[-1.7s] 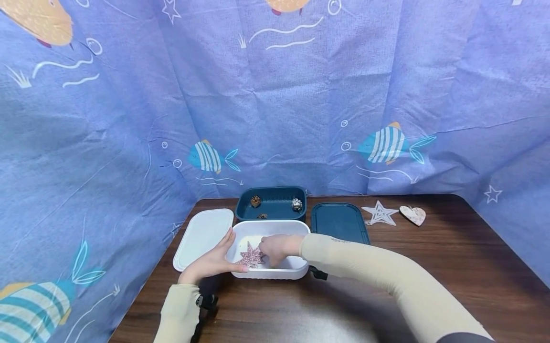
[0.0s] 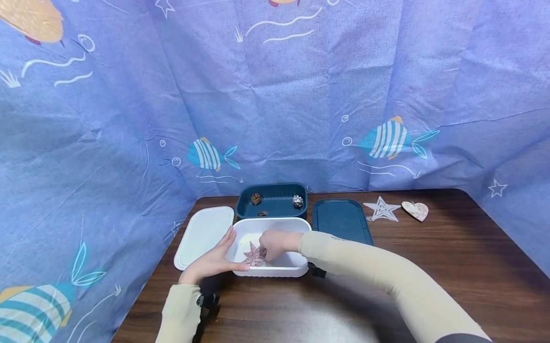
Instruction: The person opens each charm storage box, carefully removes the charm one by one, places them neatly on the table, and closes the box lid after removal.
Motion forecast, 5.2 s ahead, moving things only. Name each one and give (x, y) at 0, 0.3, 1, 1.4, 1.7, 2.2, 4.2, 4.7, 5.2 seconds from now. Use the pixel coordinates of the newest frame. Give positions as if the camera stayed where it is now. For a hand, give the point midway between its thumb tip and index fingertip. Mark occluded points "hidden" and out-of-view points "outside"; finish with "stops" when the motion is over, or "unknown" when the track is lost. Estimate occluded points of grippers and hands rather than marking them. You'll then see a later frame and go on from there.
pink glitter star ornament: (254, 254) (256, 252) (264, 236) (273, 225) (285, 213) (316, 198) (439, 203) hidden hidden
right hand: (269, 256) (270, 254) (274, 239) (281, 226) (293, 216) (325, 200) (453, 210) unknown

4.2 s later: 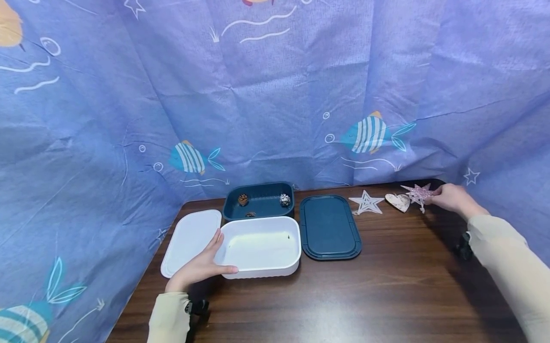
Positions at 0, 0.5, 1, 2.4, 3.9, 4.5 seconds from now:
pink glitter star ornament: (418, 194) hidden hidden (430, 195) hidden (430, 196)

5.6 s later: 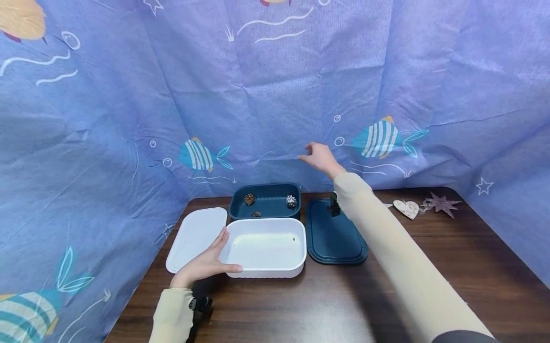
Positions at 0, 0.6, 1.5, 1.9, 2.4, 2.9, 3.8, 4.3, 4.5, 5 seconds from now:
white-tipped pine cone: (290, 201) (290, 201) (290, 201) (290, 201) (284, 205) (278, 209) (276, 193) (288, 176) (299, 172) (331, 165)
right hand: (302, 152) (284, 161) (281, 185) (281, 191) (284, 203) (280, 208) (276, 198) (288, 178) (299, 173) (331, 165)

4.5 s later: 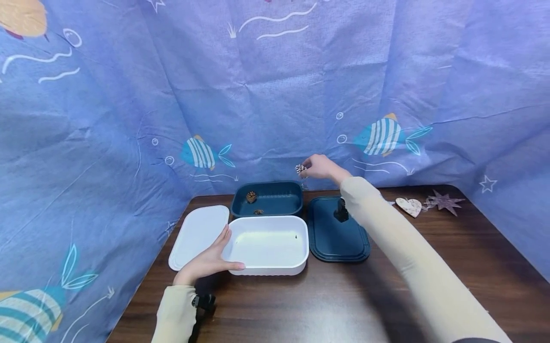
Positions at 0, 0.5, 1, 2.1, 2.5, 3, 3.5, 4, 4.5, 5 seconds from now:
white-tipped pine cone: (301, 170) (333, 163) (368, 165) (381, 210) (382, 219) (382, 221) (381, 219) (381, 226) (381, 236) (379, 235)
right hand: (301, 171) (334, 163) (368, 166) (384, 212) (384, 219) (383, 224) (384, 224) (384, 229) (384, 238) (383, 237)

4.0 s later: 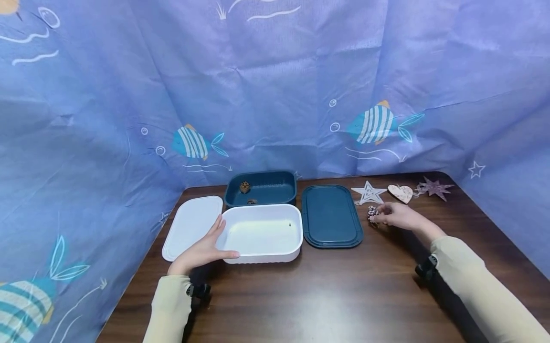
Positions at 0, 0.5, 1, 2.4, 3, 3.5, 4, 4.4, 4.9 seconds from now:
dark brown pine cone: (252, 202) (252, 202) (252, 202) (252, 202) (252, 202) (251, 205) (251, 213) (252, 217) (251, 218)
white storage box: (260, 234) hidden hidden (258, 235) (259, 234) (258, 237) (259, 249) (258, 255) (258, 256)
dark teal storage box: (261, 189) (261, 189) (261, 189) (261, 189) (261, 190) (261, 193) (261, 199) (263, 204) (262, 205)
right hand: (376, 217) (376, 225) (375, 225) (329, 185) (292, 194) (292, 198) (294, 207) unknown

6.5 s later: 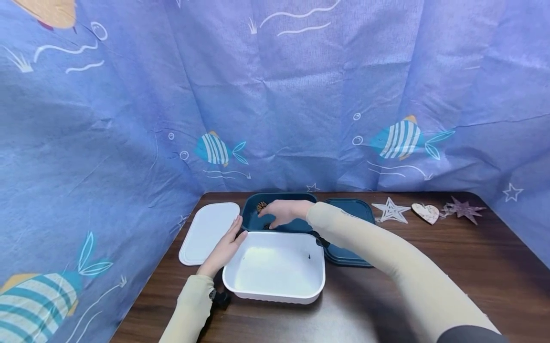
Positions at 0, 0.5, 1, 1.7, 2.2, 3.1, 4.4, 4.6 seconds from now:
dark brown pine cone: (268, 227) (268, 225) (269, 225) (266, 208) (257, 167) (261, 131) (436, 90) (462, 93)
right hand: (263, 224) (264, 231) (267, 229) (262, 213) (251, 171) (257, 130) (435, 89) (457, 90)

